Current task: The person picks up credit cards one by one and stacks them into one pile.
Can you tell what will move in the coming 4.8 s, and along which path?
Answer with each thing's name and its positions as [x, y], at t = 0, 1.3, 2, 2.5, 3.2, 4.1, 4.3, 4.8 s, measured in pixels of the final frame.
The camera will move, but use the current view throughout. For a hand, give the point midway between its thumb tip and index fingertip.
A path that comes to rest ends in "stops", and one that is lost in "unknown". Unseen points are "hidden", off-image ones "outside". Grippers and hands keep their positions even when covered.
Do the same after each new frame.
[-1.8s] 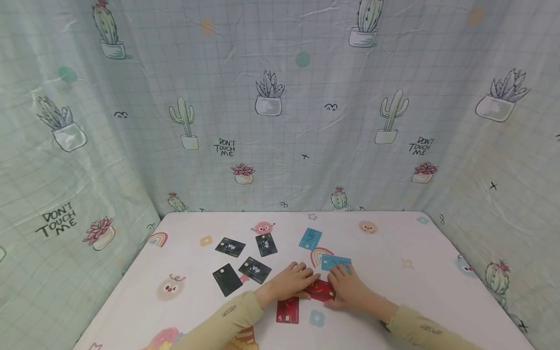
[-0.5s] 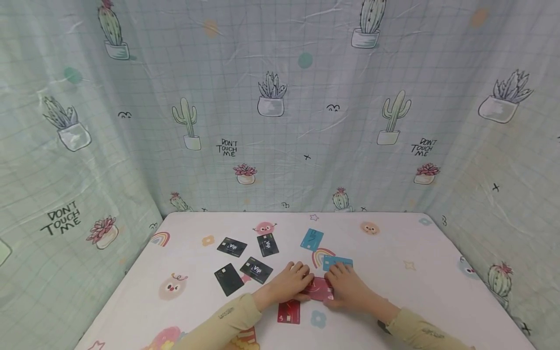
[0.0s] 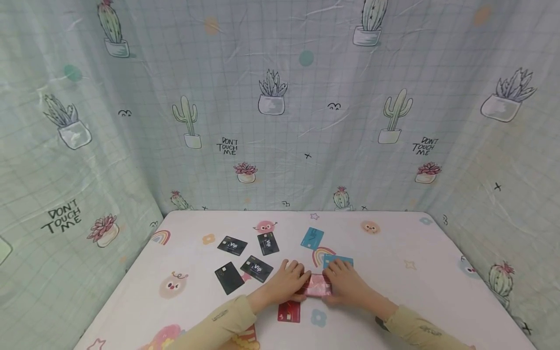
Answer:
red VIP card: [318, 285] [307, 275] [302, 268] [301, 262] stops
left hand: [308, 287] [296, 277] [293, 270] [292, 263] stops
right hand: [322, 289] [311, 277] [307, 270] [306, 263] [304, 259] stops

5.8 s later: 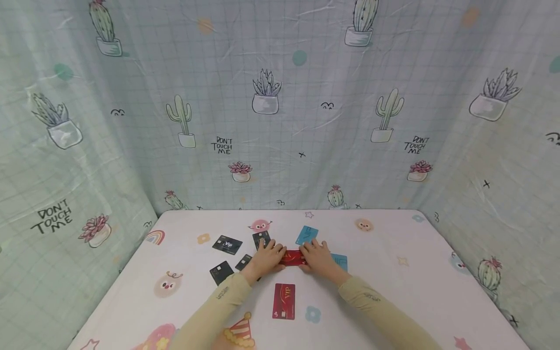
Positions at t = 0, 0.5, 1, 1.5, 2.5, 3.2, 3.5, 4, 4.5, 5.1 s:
left hand: [284, 258] [284, 258] [284, 260] [285, 263] [281, 291] [277, 313] [278, 329] [279, 344] [273, 331] [273, 317]
right hand: [298, 258] [298, 258] [299, 259] [302, 264] [299, 283] [296, 293] [294, 301] [295, 307] [298, 320] [297, 333]

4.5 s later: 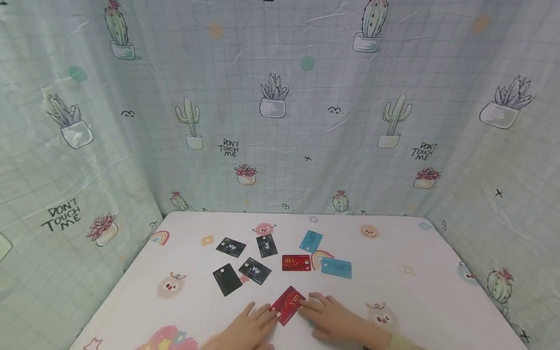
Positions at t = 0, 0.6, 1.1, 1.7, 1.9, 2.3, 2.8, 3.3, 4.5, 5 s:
left hand: [275, 335] [275, 322] [277, 309] [278, 309] [278, 309] [280, 309] stops
right hand: [301, 325] [299, 338] [299, 310] [295, 312] [294, 311] [293, 312] [293, 310] [295, 311] [297, 308] [299, 307]

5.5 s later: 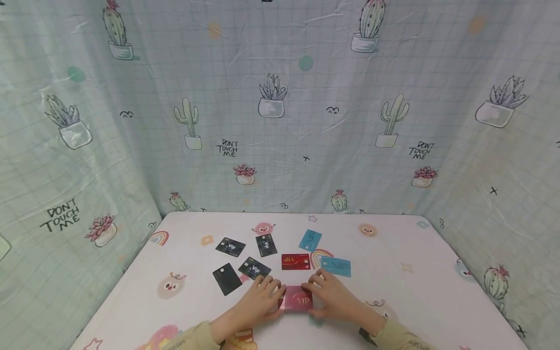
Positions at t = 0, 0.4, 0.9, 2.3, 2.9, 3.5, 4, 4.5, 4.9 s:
red VIP card: [296, 297] [297, 289] [298, 276] [298, 262] stops
left hand: [284, 299] [284, 289] [286, 276] [284, 261] stops
right hand: [302, 301] [305, 291] [307, 278] [305, 265] stops

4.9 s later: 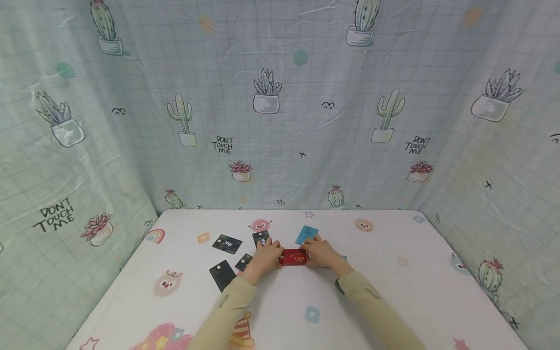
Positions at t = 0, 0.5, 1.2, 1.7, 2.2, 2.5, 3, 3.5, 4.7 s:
left hand: [281, 260] [281, 260] [281, 259] [281, 257] [282, 257] [283, 257] [291, 262] [304, 267] [327, 263]
right hand: [301, 259] [301, 258] [301, 259] [301, 258] [305, 258] [309, 258] [316, 263] [327, 266] [342, 264]

